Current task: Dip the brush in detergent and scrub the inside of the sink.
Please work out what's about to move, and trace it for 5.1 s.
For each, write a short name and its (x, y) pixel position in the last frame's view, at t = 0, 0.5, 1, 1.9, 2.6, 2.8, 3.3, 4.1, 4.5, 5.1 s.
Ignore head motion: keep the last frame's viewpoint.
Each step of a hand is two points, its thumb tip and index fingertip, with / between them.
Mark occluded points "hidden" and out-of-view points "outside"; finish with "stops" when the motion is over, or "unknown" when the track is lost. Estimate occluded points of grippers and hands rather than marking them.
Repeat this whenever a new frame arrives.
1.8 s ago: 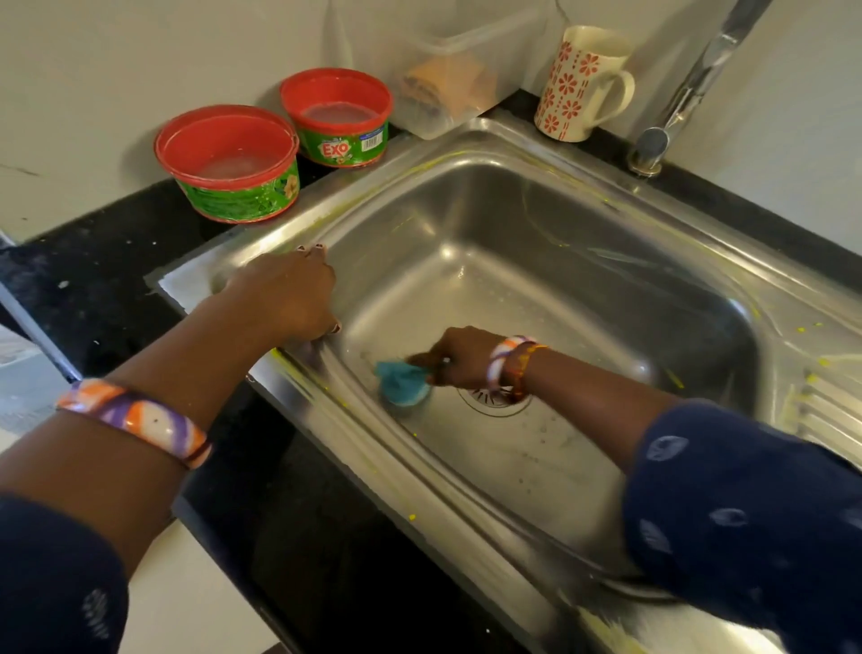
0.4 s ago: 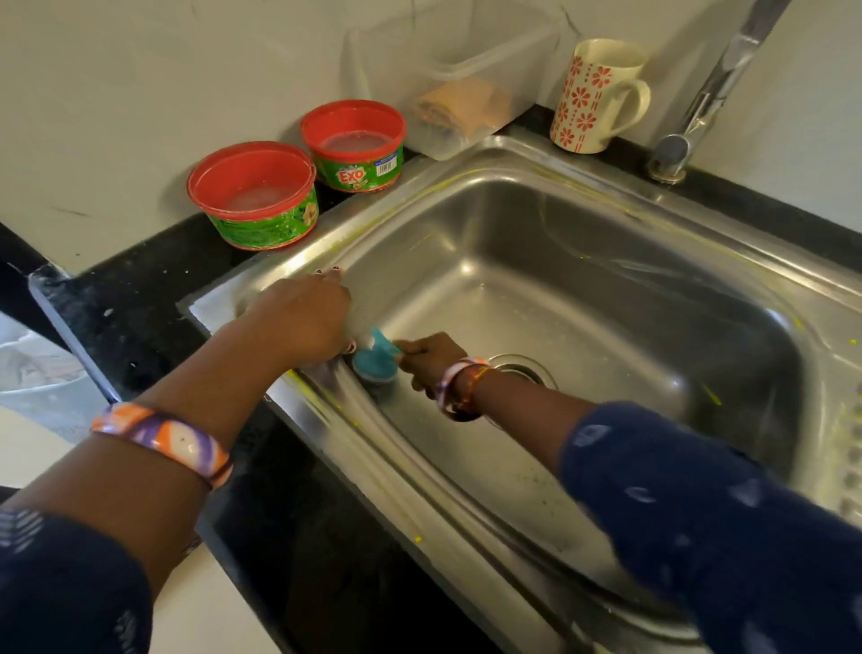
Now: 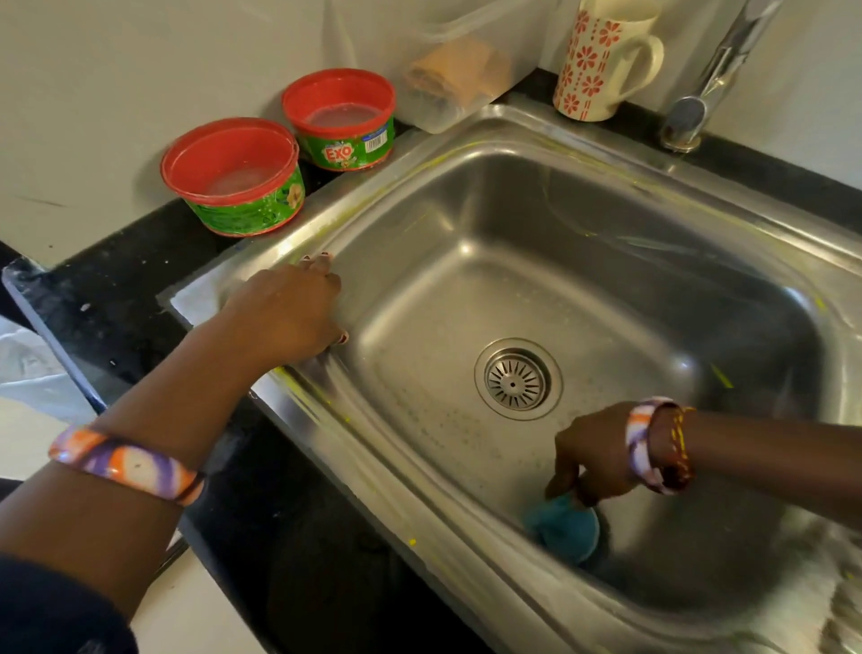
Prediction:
blue scrub brush: (562, 523) (378, 328) (628, 340) (458, 265) (519, 377) (510, 305) (320, 72) (315, 98) (328, 100) (437, 88)
left hand: (345, 324)/(338, 273) (344, 323)/(335, 271) (343, 332)/(332, 277) (359, 324)/(339, 278) (364, 290)/(349, 268) (369, 224)/(364, 187) (345, 166)/(332, 151) (342, 161)/(326, 150) (342, 155)/(336, 144) (344, 180)/(322, 117)
right hand: (572, 507)/(542, 499) (396, 297)/(408, 297) (637, 314)/(636, 298) (473, 261)/(482, 261) (528, 375)/(528, 365) (539, 315)/(517, 285) (325, 85)/(333, 76) (334, 95)/(339, 77) (338, 95)/(343, 83) (479, 128)/(483, 75)

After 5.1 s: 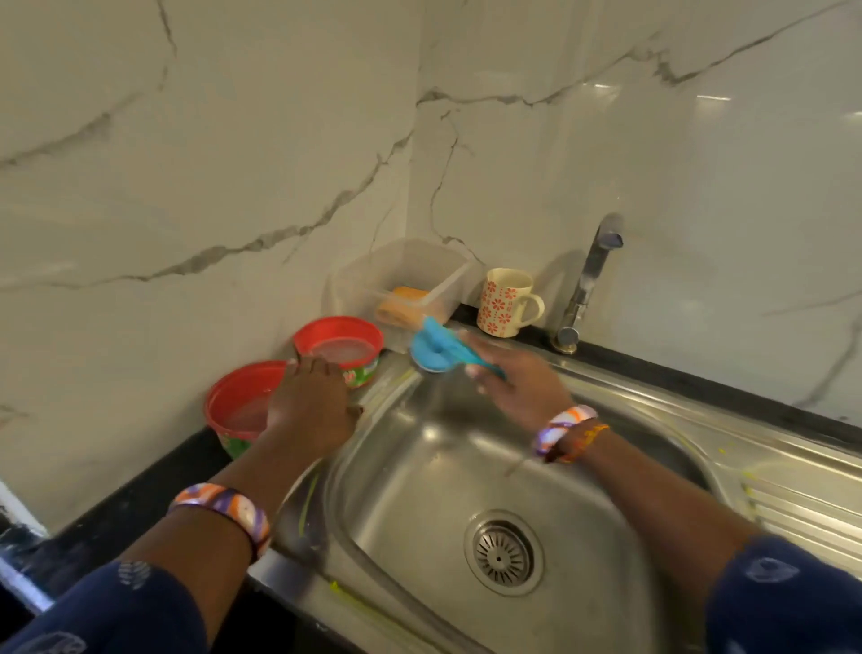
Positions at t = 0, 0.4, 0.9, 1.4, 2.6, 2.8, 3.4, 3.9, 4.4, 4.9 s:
blue scrub brush: (440, 347) (650, 459) (496, 401) (585, 435) (462, 399) (537, 431) (456, 403) (577, 443) (526, 420) (584, 443)
left hand: (362, 405)/(338, 359) (422, 444)/(424, 404) (408, 472)/(413, 442) (414, 464)/(406, 466) (273, 505)/(251, 482) (274, 502)/(254, 480) (286, 493)/(248, 476) (289, 495)/(254, 472) (290, 491)/(256, 470) (456, 555)/(448, 539)
right hand: (477, 371)/(465, 336) (639, 466)/(635, 449) (511, 418)/(491, 399) (592, 451)/(563, 424) (487, 417)/(462, 399) (551, 450)/(531, 432) (489, 418)/(457, 398) (593, 464)/(559, 432) (552, 443)/(519, 417) (594, 458)/(568, 431)

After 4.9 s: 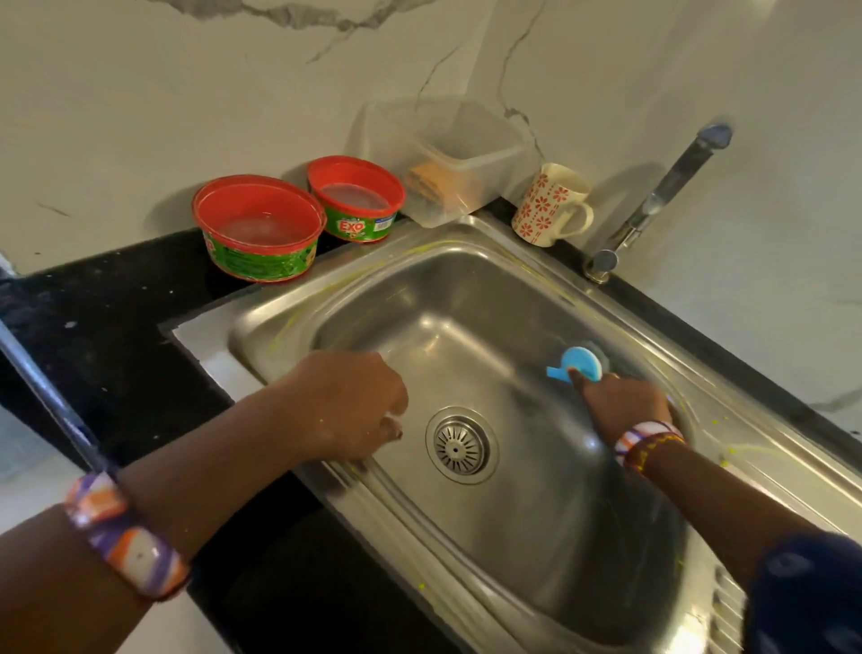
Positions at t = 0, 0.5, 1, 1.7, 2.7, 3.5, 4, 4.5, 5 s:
blue scrub brush: (576, 367) (610, 402) (515, 319) (531, 327) (477, 315) (480, 290) (525, 300) (522, 326) (590, 390)
left hand: (412, 415)/(409, 402) (386, 460)/(368, 437) (383, 469)/(369, 437) (374, 469)/(367, 456) (395, 345)/(415, 306) (394, 332)/(408, 306) (383, 337)/(403, 318) (380, 332)/(398, 320) (388, 326)/(394, 317)
right hand: (581, 382)/(565, 351) (617, 415)/(593, 384) (526, 340)/(507, 310) (545, 346)/(528, 318) (494, 340)/(474, 315) (507, 347)/(482, 299) (536, 331)/(528, 287) (533, 343)/(512, 307) (597, 404)/(581, 372)

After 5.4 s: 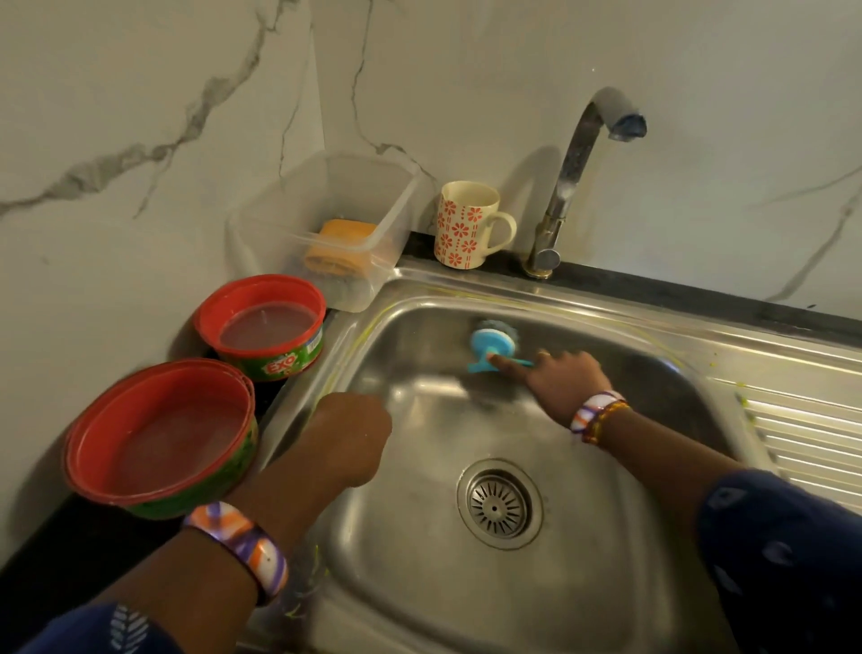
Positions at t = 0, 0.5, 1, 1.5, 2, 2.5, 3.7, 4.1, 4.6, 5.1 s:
blue scrub brush: (492, 351) (584, 376) (427, 355) (641, 389) (430, 344) (661, 373) (594, 370) (429, 346) (438, 435) (318, 260)
left hand: (372, 437)/(373, 421) (384, 430)/(375, 411) (373, 430)/(371, 417) (394, 437)/(383, 413) (381, 431)/(379, 410) (380, 457)/(370, 441) (374, 454)/(374, 433) (334, 465)/(350, 449) (391, 486)/(379, 457) (303, 389)/(263, 365)
right hand: (519, 368)/(483, 337) (611, 392)/(571, 362) (459, 368)/(418, 347) (644, 408)/(613, 370) (460, 356)/(417, 331) (668, 390)/(644, 346) (606, 389)/(574, 349) (463, 365)/(419, 335) (456, 428)/(436, 408) (358, 281)/(322, 246)

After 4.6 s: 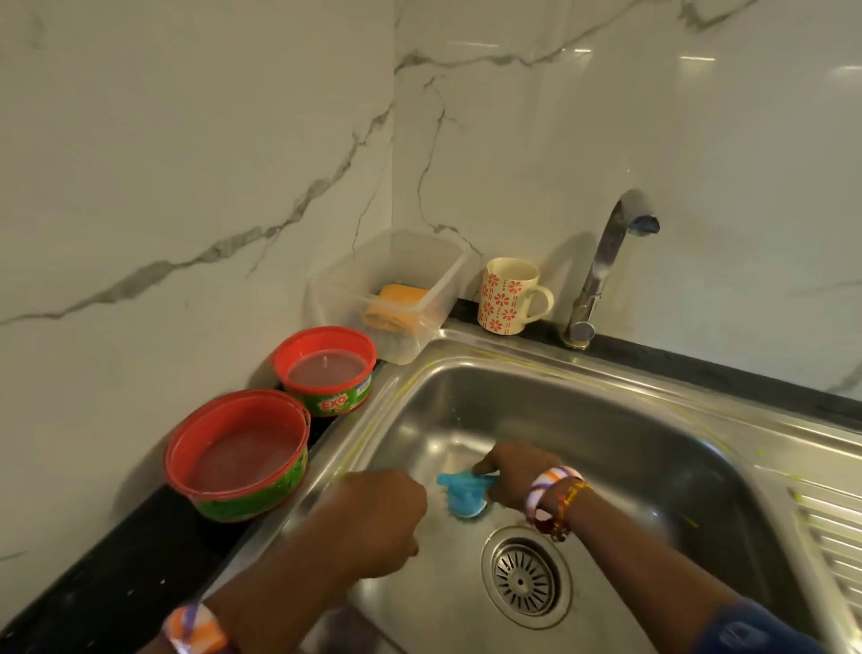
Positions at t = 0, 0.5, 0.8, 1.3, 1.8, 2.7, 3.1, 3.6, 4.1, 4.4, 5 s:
blue scrub brush: (466, 491) (375, 317) (324, 354) (315, 356) (329, 350) outside outside outside (687, 515) (679, 521) (686, 498)
left hand: (415, 528)/(407, 500) (349, 425)/(318, 401) (356, 430)/(330, 405) (363, 426)/(349, 388) (360, 427)/(336, 396) outside/(589, 646) outside outside outside outside outside
right hand: (483, 485)/(467, 463) (404, 336)/(379, 306) (344, 356)/(338, 346) (345, 351)/(349, 353) (350, 344)/(349, 340) (750, 615)/(721, 613) outside outside (669, 490)/(665, 484) (679, 500)/(678, 490) (672, 477)/(659, 459)

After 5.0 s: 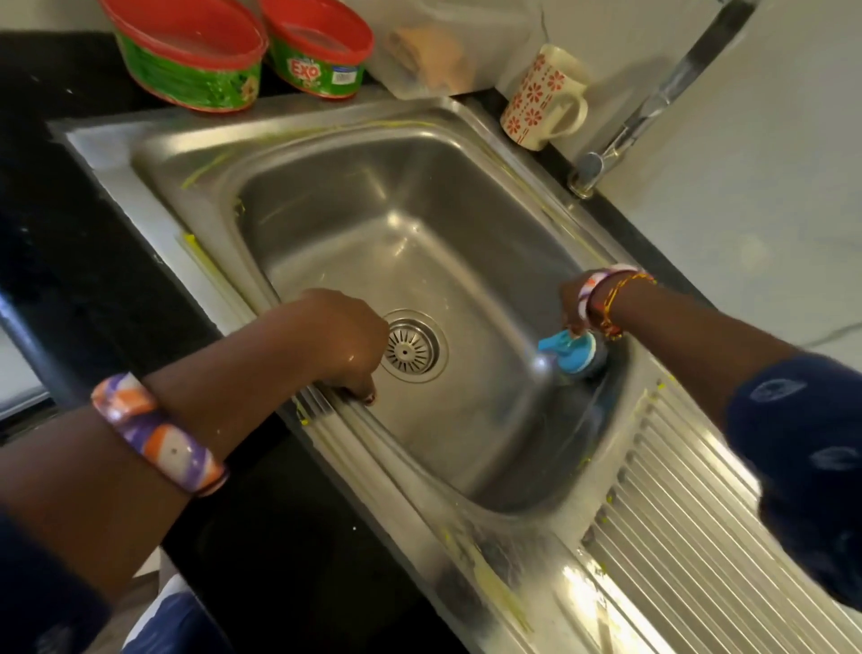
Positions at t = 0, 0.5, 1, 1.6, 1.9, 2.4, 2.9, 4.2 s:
blue scrub brush: (572, 351) (554, 354) (525, 398) (559, 358) (541, 383) (549, 356) (551, 364) (603, 383)
left hand: (380, 391)/(344, 372) (381, 392)/(341, 372) (381, 390)/(342, 371) (381, 387)/(345, 367) (383, 387)/(345, 373) (382, 390)/(344, 378) (381, 387)/(338, 377) (389, 397)/(361, 378)
right hand: (573, 327)/(574, 316) (558, 340)/(564, 339) (536, 379)/(539, 380) (563, 344)/(567, 333) (553, 357)/(561, 355) (558, 351)/(562, 337) (547, 364)/(552, 359) (610, 365)/(623, 368)

